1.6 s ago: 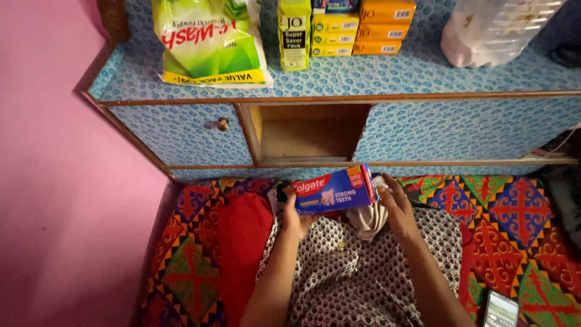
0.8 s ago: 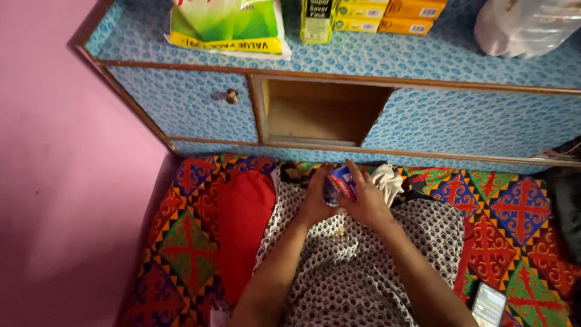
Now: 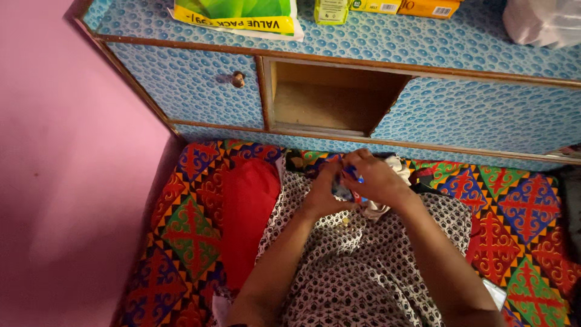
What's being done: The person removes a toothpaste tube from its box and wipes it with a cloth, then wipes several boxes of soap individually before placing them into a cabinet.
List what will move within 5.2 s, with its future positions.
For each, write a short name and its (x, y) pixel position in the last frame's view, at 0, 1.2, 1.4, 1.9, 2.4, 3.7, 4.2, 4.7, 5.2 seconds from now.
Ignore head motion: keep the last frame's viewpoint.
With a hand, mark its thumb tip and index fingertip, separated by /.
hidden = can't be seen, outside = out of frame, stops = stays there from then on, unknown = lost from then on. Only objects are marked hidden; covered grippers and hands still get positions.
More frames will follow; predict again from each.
left hand: (355, 206)/(346, 166) (360, 205)/(354, 162) (367, 206)/(359, 167) (360, 202)/(351, 160) (362, 202)/(354, 161) (362, 204)/(352, 160) (353, 199)/(343, 155) (351, 200)/(340, 157) (348, 201)/(342, 176)
right hand: (344, 180)/(347, 162) (361, 171)/(359, 166) (358, 172)/(357, 165) (353, 169)/(353, 164) (351, 168)/(352, 162) (354, 168)/(354, 163) (376, 152)/(367, 151) (371, 178)/(363, 174) (367, 204)/(367, 186)

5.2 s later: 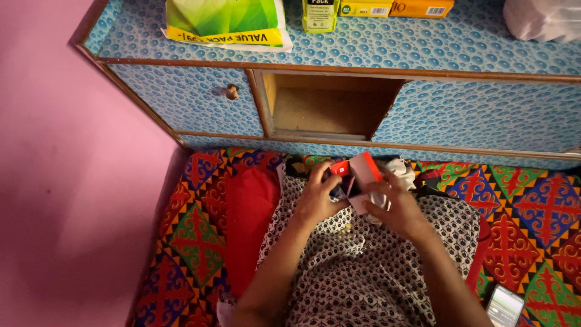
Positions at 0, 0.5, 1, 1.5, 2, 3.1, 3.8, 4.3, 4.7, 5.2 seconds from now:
blue and red Colgate toothpaste box: (352, 183) (357, 187) (352, 189) (351, 193) (360, 200) (342, 183) (338, 197) (317, 178) (317, 184) (316, 209)
pale beige cloth: (396, 180) (396, 180) (396, 180) (396, 180) (396, 180) (396, 180) (396, 180) (379, 193) (359, 166) (316, 167)
left hand: (349, 204)/(341, 179) (350, 215)/(346, 168) (332, 201)/(347, 156) (338, 183)/(333, 176) (343, 192)/(346, 190) (314, 183)/(315, 178) (326, 193)/(331, 181) (298, 168)/(313, 166) (305, 170)/(314, 169) (311, 176)/(319, 166)
right hand: (366, 206)/(366, 188) (359, 207)/(371, 171) (345, 214)/(359, 168) (364, 204)/(361, 191) (371, 202)/(375, 201) (357, 212)/(375, 179) (353, 181)/(358, 177) (380, 185)/(385, 178) (386, 165)/(392, 157) (306, 196)/(310, 164)

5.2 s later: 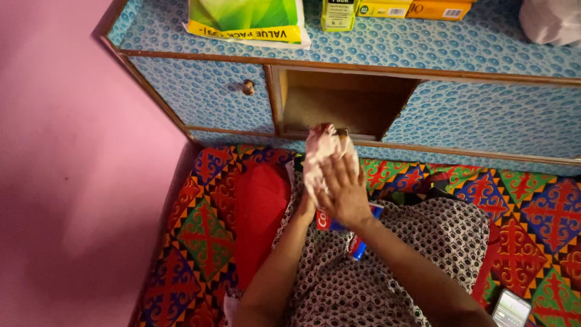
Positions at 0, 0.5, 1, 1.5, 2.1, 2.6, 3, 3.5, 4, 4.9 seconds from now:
blue and red Colgate toothpaste box: (326, 204) (317, 177) (330, 183) (356, 191) (352, 178) (379, 185) stops
Colgate toothpaste tube: (364, 234) (364, 234) (364, 234) (364, 234) (364, 234) (386, 208) (387, 225) (379, 202) (347, 165) (361, 188)
pale beige cloth: (329, 162) (340, 179) (351, 181) (387, 158) (424, 189) (433, 201) (429, 204) (431, 202) (347, 186) (380, 160)
left hand: (321, 172)/(329, 163) (309, 178)/(310, 165) (311, 177)/(319, 166) (347, 199)/(341, 174) (343, 175)/(336, 167) (382, 242)/(387, 218) (366, 262)/(379, 232) (358, 217)/(363, 196) (319, 186)/(337, 179) (345, 195)/(362, 189)
right hand: (317, 191)/(322, 160) (333, 208)/(354, 182) (340, 201)/(358, 175) (383, 158)/(379, 156) (441, 180)/(428, 175) (473, 198)/(451, 181) (465, 199)/(446, 185) (468, 202)/(448, 183) (341, 212)/(358, 187) (389, 146)/(386, 140)

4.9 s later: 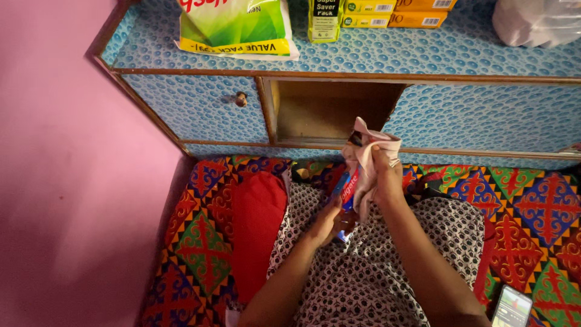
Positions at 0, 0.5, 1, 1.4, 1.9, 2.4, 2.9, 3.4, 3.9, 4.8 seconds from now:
Colgate toothpaste tube: (350, 189) (359, 187) (349, 190) (355, 169) (356, 188) (331, 222) (316, 210) (322, 204) (341, 222) (340, 212)
pale beige cloth: (369, 162) (393, 161) (368, 173) (355, 183) (368, 191) (348, 195) (344, 228) (344, 239) (359, 206) (376, 237)
left hand: (337, 198)/(354, 191) (337, 198)/(350, 192) (335, 199)/(347, 188) (331, 198)/(344, 194) (337, 196)/(351, 194) (333, 198)/(341, 191) (301, 190)/(319, 182) (313, 185)/(330, 176) (335, 197)/(350, 185) (332, 190)/(338, 189)
right hand: (377, 148)/(374, 142) (403, 141)/(400, 139) (370, 156)/(372, 150) (344, 184)/(349, 174) (360, 194)/(357, 187) (347, 202)/(343, 194) (336, 242)/(343, 214) (321, 233)/(330, 209) (350, 190)/(349, 188) (379, 218)/(370, 221)

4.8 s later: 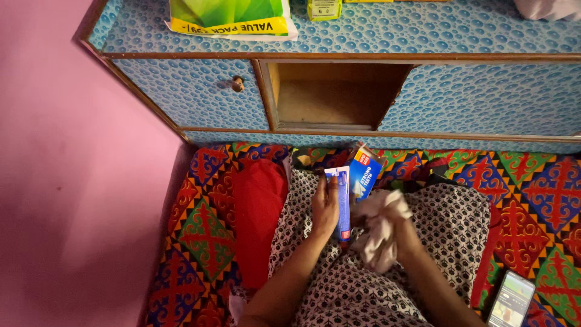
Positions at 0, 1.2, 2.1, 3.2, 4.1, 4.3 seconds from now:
Colgate toothpaste tube: (342, 203) (346, 203) (346, 204) (347, 186) (375, 217) (358, 211)
pale beige cloth: (379, 228) (373, 242) (372, 242) (368, 225) (428, 190) (461, 192)
left hand: (334, 181)/(340, 179) (336, 181)/(341, 176) (343, 184)/(343, 178) (336, 172)/(347, 166) (358, 179)/(381, 180) (350, 174)/(377, 183)
right hand: (383, 209)/(373, 211) (361, 237)/(351, 233) (360, 238)/(351, 237) (347, 227)/(353, 207) (413, 158)/(422, 154) (453, 165)/(452, 153)

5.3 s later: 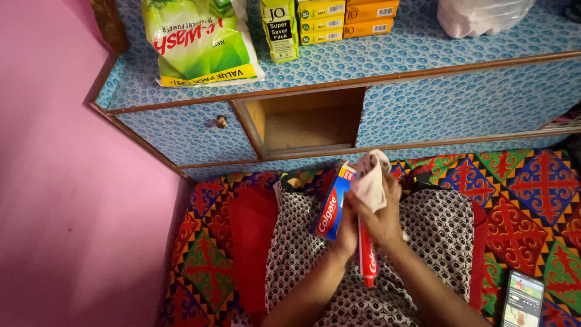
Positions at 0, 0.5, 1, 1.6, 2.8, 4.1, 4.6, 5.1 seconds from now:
blue and red Colgate toothpaste box: (334, 203) (334, 203) (342, 192) (347, 183) (327, 180) (333, 170) (345, 179) (353, 237)
Colgate toothpaste tube: (367, 242) (359, 241) (374, 224) (390, 226) (371, 185) hidden hidden hidden
pale beige cloth: (370, 181) (388, 194) (362, 215) stops
left hand: (347, 200)/(373, 191) (350, 204)/(367, 202) (366, 190)/(351, 170) (342, 184)/(325, 156) (343, 199)/(332, 176) (339, 179)/(326, 158) (345, 161)/(336, 140) (346, 203)/(334, 187)
right hand: (353, 200)/(372, 173) (381, 191)/(409, 170) (367, 229)/(367, 215) (384, 230)/(383, 219) (348, 193)/(363, 177) (359, 154)/(361, 139) (369, 141)/(370, 128) (365, 195)/(362, 187)

